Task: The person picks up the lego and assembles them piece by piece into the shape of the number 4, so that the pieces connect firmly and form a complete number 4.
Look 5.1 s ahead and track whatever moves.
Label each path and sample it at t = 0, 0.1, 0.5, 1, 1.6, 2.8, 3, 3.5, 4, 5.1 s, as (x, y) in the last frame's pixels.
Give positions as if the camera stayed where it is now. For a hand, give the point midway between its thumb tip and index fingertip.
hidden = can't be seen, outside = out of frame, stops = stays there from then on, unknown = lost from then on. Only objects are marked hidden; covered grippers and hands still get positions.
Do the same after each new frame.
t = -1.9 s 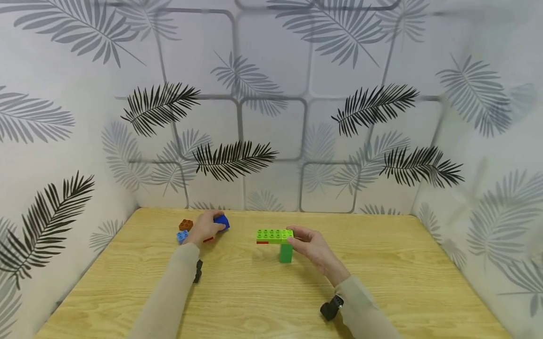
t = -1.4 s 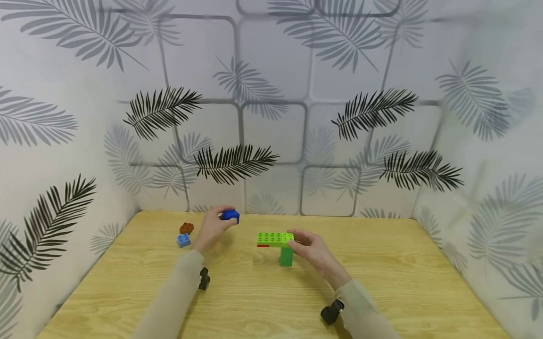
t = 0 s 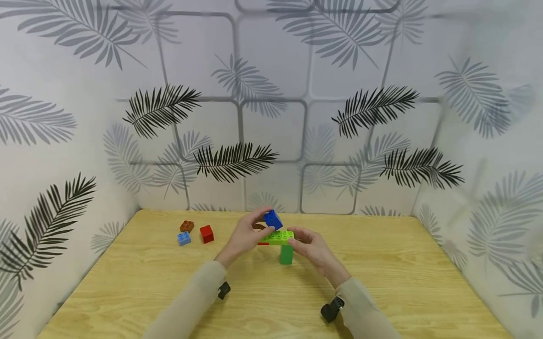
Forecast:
dark blue lego brick: (273, 220) (275, 222) (279, 225) (284, 228) (288, 228) stops
left hand: (275, 214) (278, 216) (281, 219) (286, 221) (289, 223) (288, 224) (280, 222) (254, 213) (233, 209) (220, 225)
right hand: (288, 229) (289, 229) (288, 228) (289, 228) (289, 227) (288, 218) stops

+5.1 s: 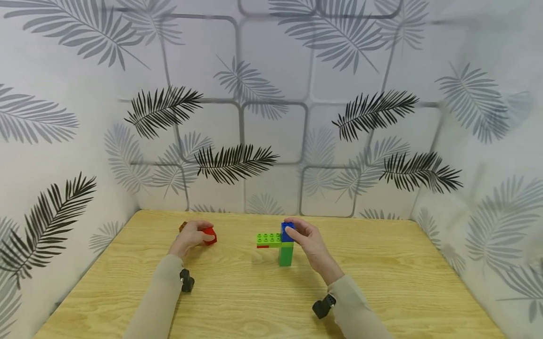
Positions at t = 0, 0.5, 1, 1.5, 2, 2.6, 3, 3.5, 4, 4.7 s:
red lego brick: (210, 235) (212, 234) (226, 231) (243, 228) (258, 227) (264, 232) stops
left hand: (219, 227) (222, 229) (235, 226) (250, 222) (263, 220) (269, 228) (267, 228) (268, 229) (268, 226) (245, 214)

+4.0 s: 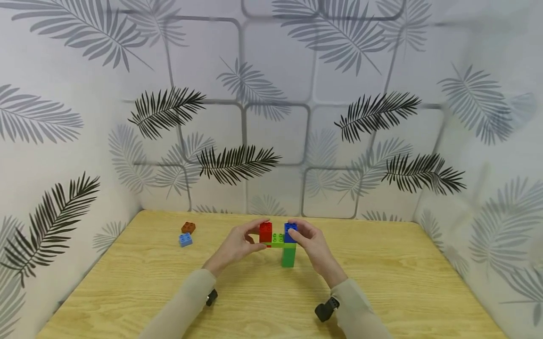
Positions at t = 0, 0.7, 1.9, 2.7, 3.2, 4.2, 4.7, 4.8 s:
brown lego brick: (188, 228) (188, 228) (188, 228) (193, 228) (197, 231) (219, 214) (236, 209) (240, 211)
left hand: (270, 227) (247, 214) (203, 211) (204, 224) (206, 224) (226, 208) (242, 206) (246, 206)

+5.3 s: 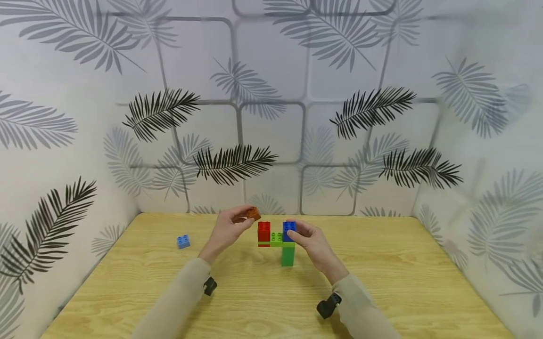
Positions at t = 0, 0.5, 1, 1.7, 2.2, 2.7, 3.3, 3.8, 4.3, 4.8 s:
brown lego brick: (253, 214) (258, 214) (274, 217) (287, 222) stops
left hand: (257, 209) (261, 210) (276, 213) (287, 217) (288, 217) (290, 219) (287, 218) (264, 213) (239, 213) (217, 214)

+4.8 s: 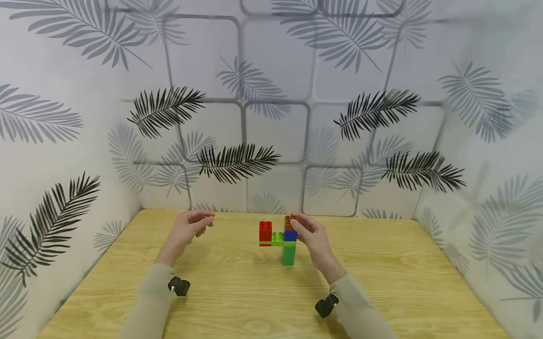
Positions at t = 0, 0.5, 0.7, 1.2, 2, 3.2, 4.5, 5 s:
light blue lego brick: (185, 239) (185, 239) (185, 239) (185, 238) (191, 239) (228, 217) (265, 221) (265, 222)
left hand: (220, 212) (203, 217) (200, 221) (197, 228) (202, 231) (235, 211) (269, 217) (268, 223)

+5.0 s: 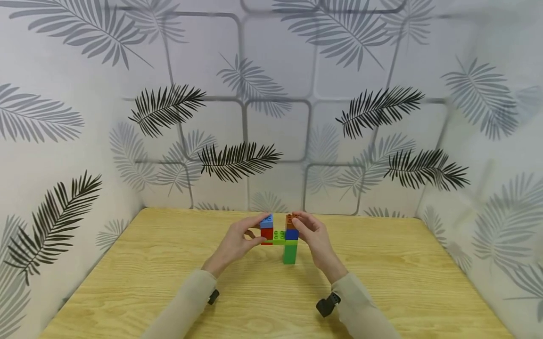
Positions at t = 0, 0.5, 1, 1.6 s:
right hand: (293, 212) (294, 212) (292, 215) (292, 225)

